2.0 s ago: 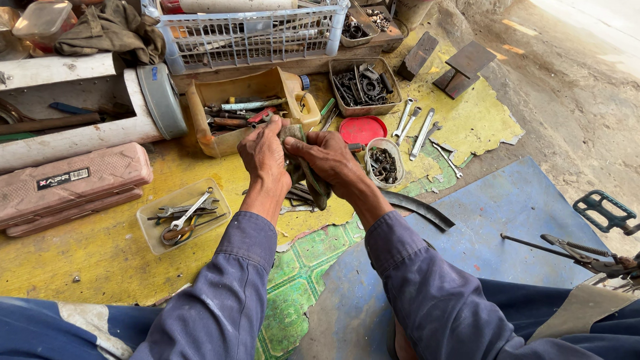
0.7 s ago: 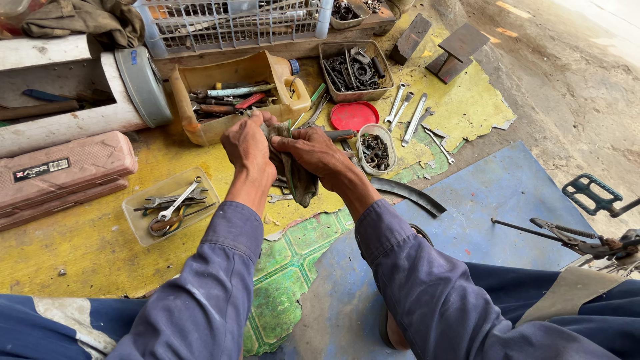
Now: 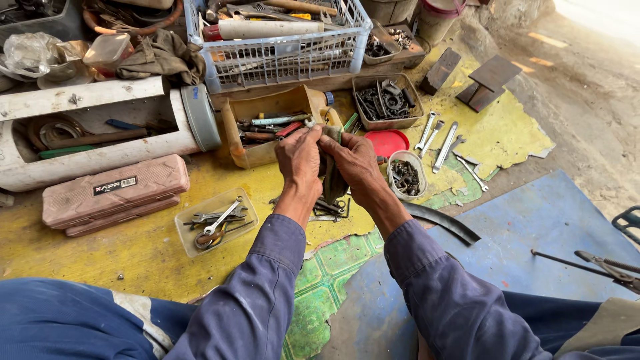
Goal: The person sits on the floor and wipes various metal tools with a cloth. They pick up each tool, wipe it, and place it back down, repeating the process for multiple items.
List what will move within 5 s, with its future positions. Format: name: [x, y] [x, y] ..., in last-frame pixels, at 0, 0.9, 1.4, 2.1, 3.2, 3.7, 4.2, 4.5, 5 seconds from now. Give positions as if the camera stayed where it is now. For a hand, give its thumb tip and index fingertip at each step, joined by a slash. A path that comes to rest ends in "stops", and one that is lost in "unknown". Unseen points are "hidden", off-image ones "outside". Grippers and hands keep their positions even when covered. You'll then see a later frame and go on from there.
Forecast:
dirty olive-gray cloth: [332, 170] [343, 182] [341, 182] [324, 182] [328, 200] [326, 208] [328, 211] stops
small silver combination wrench: [311, 127] [318, 149] [325, 143] hidden [318, 167] [311, 160] [322, 164] [313, 172] [319, 167]
left hand: [318, 125]/[325, 126] [322, 147]/[327, 150] [329, 145]/[334, 146] [302, 145]/[307, 155] [322, 165]/[317, 177] [310, 156]/[318, 162] [319, 159]/[326, 163] [311, 159]/[313, 160] [319, 166]/[320, 168]
right hand: [325, 138]/[319, 143] [333, 152]/[327, 156] [333, 150]/[328, 156] [328, 149]/[321, 162] [330, 167]/[330, 159] [316, 173]/[313, 176] [318, 176]/[315, 182] [315, 181]/[312, 186] [320, 177]/[316, 184]

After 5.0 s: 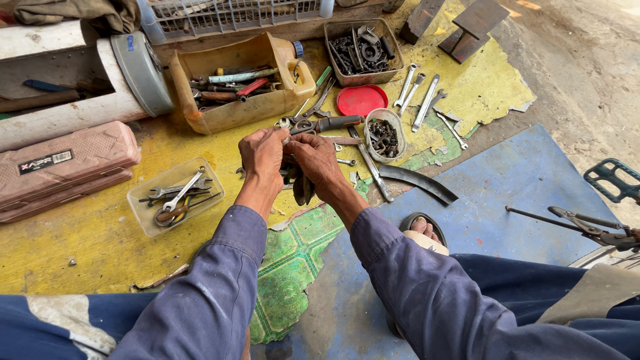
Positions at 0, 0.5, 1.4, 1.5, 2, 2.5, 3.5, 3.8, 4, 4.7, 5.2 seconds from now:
dirty olive-gray cloth: [299, 181] [299, 181] [316, 166] [316, 167] [320, 152] [303, 147] [281, 146] [279, 143] [269, 139] [279, 134] [274, 131]
small silver combination wrench: [285, 131] [281, 126] [323, 119] [328, 118] [348, 115] [324, 120] [287, 125] [282, 126] [278, 130] [291, 115] [288, 119]
left hand: [285, 130]/[287, 132] [280, 129]/[281, 131] [319, 146]/[316, 154] [318, 149]/[315, 155] [300, 131]/[297, 147] [299, 129]/[298, 128] [267, 111]/[276, 125] [265, 112]/[270, 127] [254, 105]/[261, 121] [282, 108]/[277, 117] [275, 104]/[271, 112]
right hand: [286, 143]/[283, 151] [284, 143]/[283, 149] [320, 123]/[319, 127] [319, 123]/[318, 127] [339, 121]/[339, 124] [320, 127]/[319, 130] [294, 132]/[291, 138] [290, 134]/[287, 139] [290, 134]/[286, 140] [295, 122]/[293, 128] [292, 127]/[289, 131]

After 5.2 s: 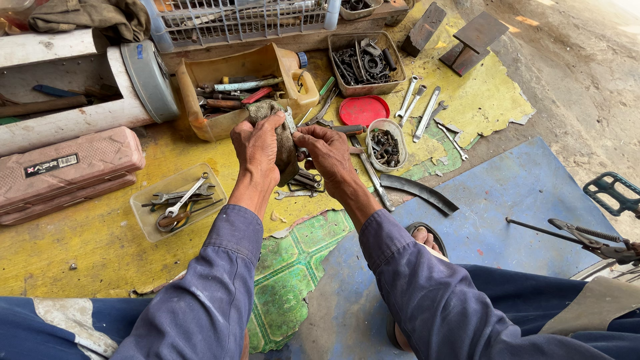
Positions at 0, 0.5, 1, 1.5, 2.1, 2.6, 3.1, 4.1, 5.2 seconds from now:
dirty olive-gray cloth: [279, 140] [281, 144] [283, 151] [282, 152] [281, 171] [267, 180] [283, 176] [286, 176] [290, 180]
small silver combination wrench: [293, 128] [294, 129] [297, 138] [293, 128] [290, 153] hidden hidden hidden [292, 157]
left hand: [280, 113]/[276, 121] [284, 117]/[280, 124] [285, 121]/[283, 127] [283, 121]/[282, 122] [281, 146]/[270, 157] [265, 155]/[252, 167] [283, 155]/[270, 167] [287, 157]/[281, 169] [296, 162]/[284, 176]
right hand: [297, 136]/[294, 140] [299, 135]/[295, 140] [301, 134]/[296, 138] [302, 138]/[298, 138] [294, 157]/[291, 163] [317, 171]/[316, 176] [360, 153]/[360, 154] [442, 135]/[442, 136] [452, 158]/[459, 161]

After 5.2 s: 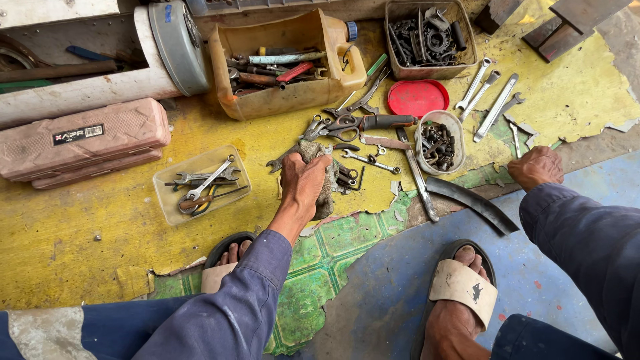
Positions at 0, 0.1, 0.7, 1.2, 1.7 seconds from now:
slim silver wrench: [516, 141] [516, 141] [520, 147] [523, 150] [527, 156]

